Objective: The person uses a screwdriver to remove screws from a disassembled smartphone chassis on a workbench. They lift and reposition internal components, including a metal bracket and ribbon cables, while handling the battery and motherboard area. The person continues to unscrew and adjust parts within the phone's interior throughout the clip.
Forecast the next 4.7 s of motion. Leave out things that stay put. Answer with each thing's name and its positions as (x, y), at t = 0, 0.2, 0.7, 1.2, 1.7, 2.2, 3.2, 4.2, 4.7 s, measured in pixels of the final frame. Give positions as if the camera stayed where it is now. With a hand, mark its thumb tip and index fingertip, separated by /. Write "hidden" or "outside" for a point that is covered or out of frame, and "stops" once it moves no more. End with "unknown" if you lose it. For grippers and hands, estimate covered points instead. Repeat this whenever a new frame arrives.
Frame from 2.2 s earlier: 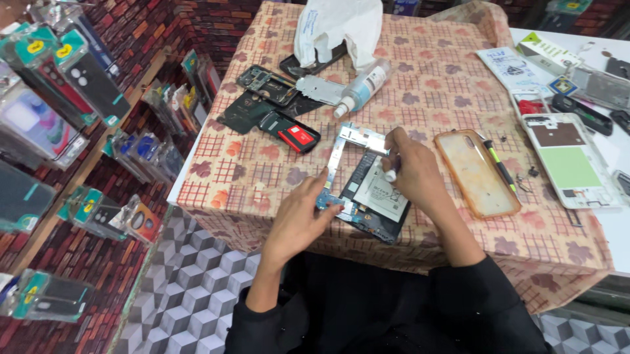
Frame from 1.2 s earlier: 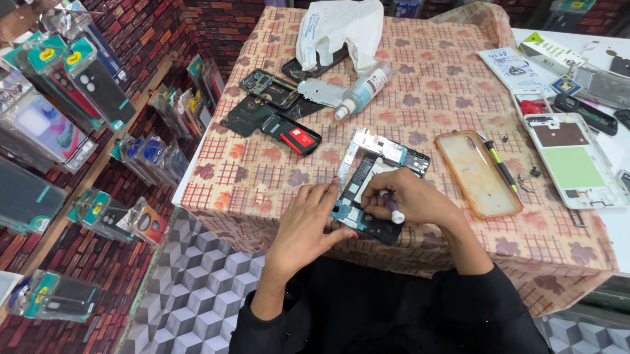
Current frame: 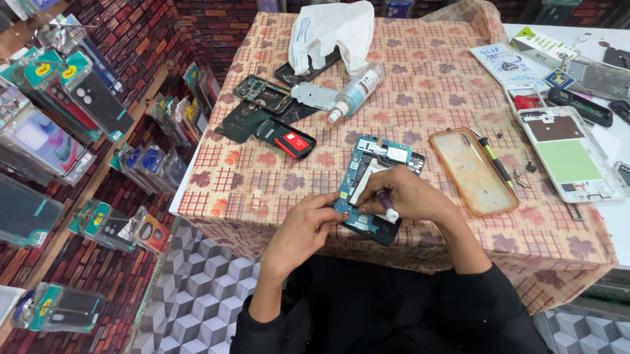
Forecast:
purple screwdriver with white cap: (386, 205) (384, 204) (384, 206) (386, 206) (386, 210) (385, 209) (402, 201) (398, 214) (400, 214)
left hand: (335, 221)/(343, 214) (334, 222)/(343, 216) (332, 220)/(342, 209) (343, 216)/(344, 194) (340, 215)/(345, 194) (339, 218)/(341, 206) (343, 218)/(345, 202) (343, 222)/(345, 207) (346, 228)/(344, 215)
right hand: (364, 214)/(360, 204) (366, 210)/(362, 202) (367, 211)/(355, 200) (368, 212)/(355, 200) (368, 213)/(358, 206) (372, 211)/(362, 206) (384, 202)/(378, 202) (379, 214)/(363, 211) (378, 211)/(360, 207)

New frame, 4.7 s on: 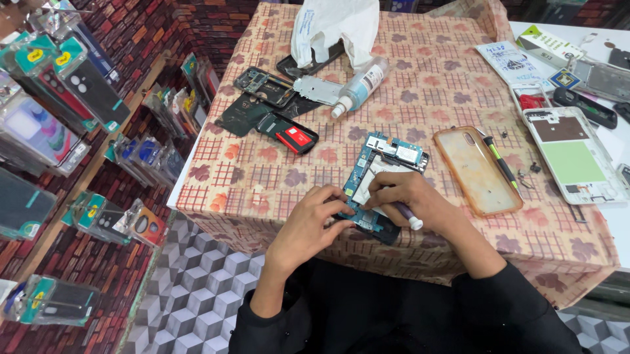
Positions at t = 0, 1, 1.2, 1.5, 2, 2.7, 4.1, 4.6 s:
purple screwdriver with white cap: (406, 213) (403, 209) (403, 209) (403, 211) (394, 216) (399, 211) (419, 172) hidden
right hand: (383, 210)/(365, 205) (382, 206)/(364, 207) (383, 205)/(364, 207) (382, 208)/(365, 208) (381, 213)/(365, 209) (386, 205)/(366, 208) (422, 176)/(408, 143) (422, 169)/(408, 144)

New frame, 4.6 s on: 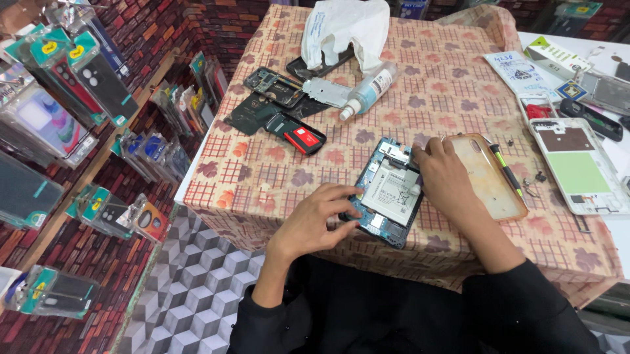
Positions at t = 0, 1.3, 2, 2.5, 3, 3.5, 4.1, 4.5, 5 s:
purple screwdriver with white cap: hidden (417, 260) (405, 261) (405, 283) (407, 278) (406, 277) (408, 254) (424, 250) (425, 251)
left hand: (353, 225)/(353, 216) (351, 218)/(359, 206) (351, 216)/(353, 207) (348, 220)/(353, 216) (359, 229)/(364, 218) (355, 229)/(365, 222) (364, 233)/(368, 219) (349, 226)/(363, 210) (351, 218)/(358, 205)
right hand: (429, 171)/(416, 146) (384, 241)/(380, 222) (382, 234)/(397, 226) (389, 242)/(392, 234) (387, 246)/(387, 231) (386, 243)/(383, 226) (379, 246)/(383, 214) (398, 226)/(389, 208) (406, 242)/(385, 223)

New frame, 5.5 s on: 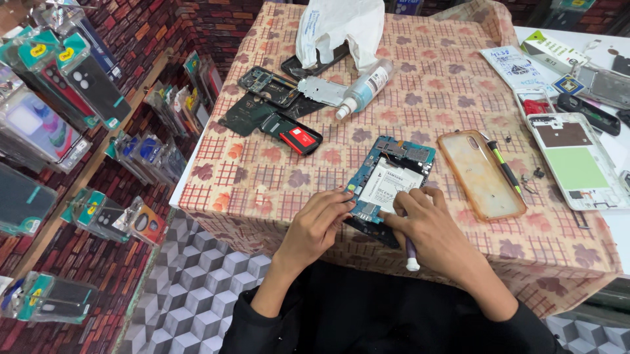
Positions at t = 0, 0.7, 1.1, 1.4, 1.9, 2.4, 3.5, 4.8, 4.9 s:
purple screwdriver with white cap: (411, 248) (416, 220) (421, 230) (420, 249) (419, 257) (414, 258) (432, 168) (433, 200) (424, 235)
left hand: (347, 216)/(349, 205) (350, 230)/(353, 217) (355, 226)/(353, 212) (348, 225)/(352, 215) (349, 221)/(354, 213) (349, 222)/(352, 214) (347, 225)/(348, 217) (357, 220)/(367, 193) (357, 221)/(368, 194)
right hand: (399, 236)/(383, 219) (402, 230)/(370, 203) (388, 216)/(377, 202) (387, 236)/(381, 224) (389, 236)/(389, 225) (388, 233)/(390, 224) (415, 166)/(420, 154) (405, 186)/(397, 166) (389, 218)/(380, 199)

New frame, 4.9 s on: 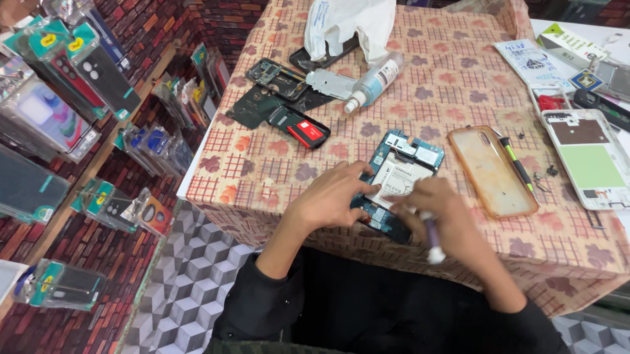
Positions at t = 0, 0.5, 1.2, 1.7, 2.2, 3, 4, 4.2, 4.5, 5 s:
purple screwdriver with white cap: (432, 235) (413, 243) (414, 240) (407, 249) (403, 253) (387, 246) (404, 238) (403, 239) (399, 244) (403, 240)
left hand: (364, 218)/(375, 192) (364, 220)/(375, 192) (363, 222)/(376, 193) (364, 222)/(376, 192) (364, 221)/(378, 190) (362, 223)/(377, 192) (360, 221)/(359, 184) stops
right hand: (397, 216)/(389, 198) (385, 220)/(377, 208) (384, 219)/(378, 206) (386, 223)/(374, 208) (392, 231)/(374, 208) (384, 222)/(379, 215) (394, 222)/(375, 205) (391, 224)/(375, 206) (396, 223)/(372, 205) (400, 223)/(373, 206)

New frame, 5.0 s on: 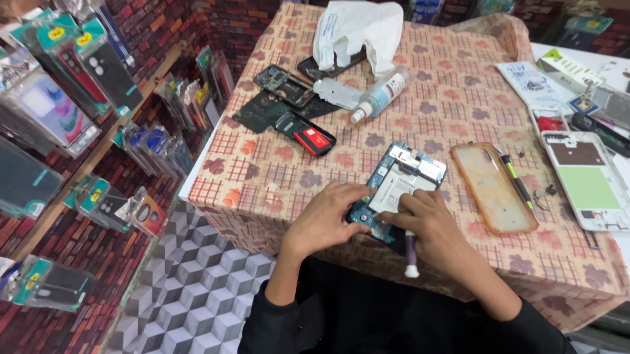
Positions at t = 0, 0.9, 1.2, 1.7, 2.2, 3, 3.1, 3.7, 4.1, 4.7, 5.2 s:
purple screwdriver with white cap: (411, 252) (511, 196) (453, 172) (531, 130) (535, 142) (537, 141) (541, 140) (484, 175) (452, 185) (432, 188) (433, 188)
blue L-shaped motherboard: (380, 174) (388, 170) (390, 163) stops
left hand: (368, 232)/(371, 193) (389, 228)/(383, 182) (396, 232)/(386, 176) (383, 218)/(385, 186) (381, 227)/(388, 195) (385, 245)/(395, 205) (384, 245)/(396, 206) (389, 230)/(396, 222) (378, 226)/(382, 211) (371, 220)/(374, 213) (372, 220)/(373, 213)
right hand: (407, 234)/(381, 216) (475, 174)/(457, 184) (455, 172)/(445, 158) (524, 148)/(522, 120) (523, 157)/(555, 118) (522, 153)/(568, 119) (526, 152)/(574, 119) (467, 189)/(515, 153) (434, 203)/(474, 166) (415, 204)/(455, 168) (416, 205)/(455, 168)

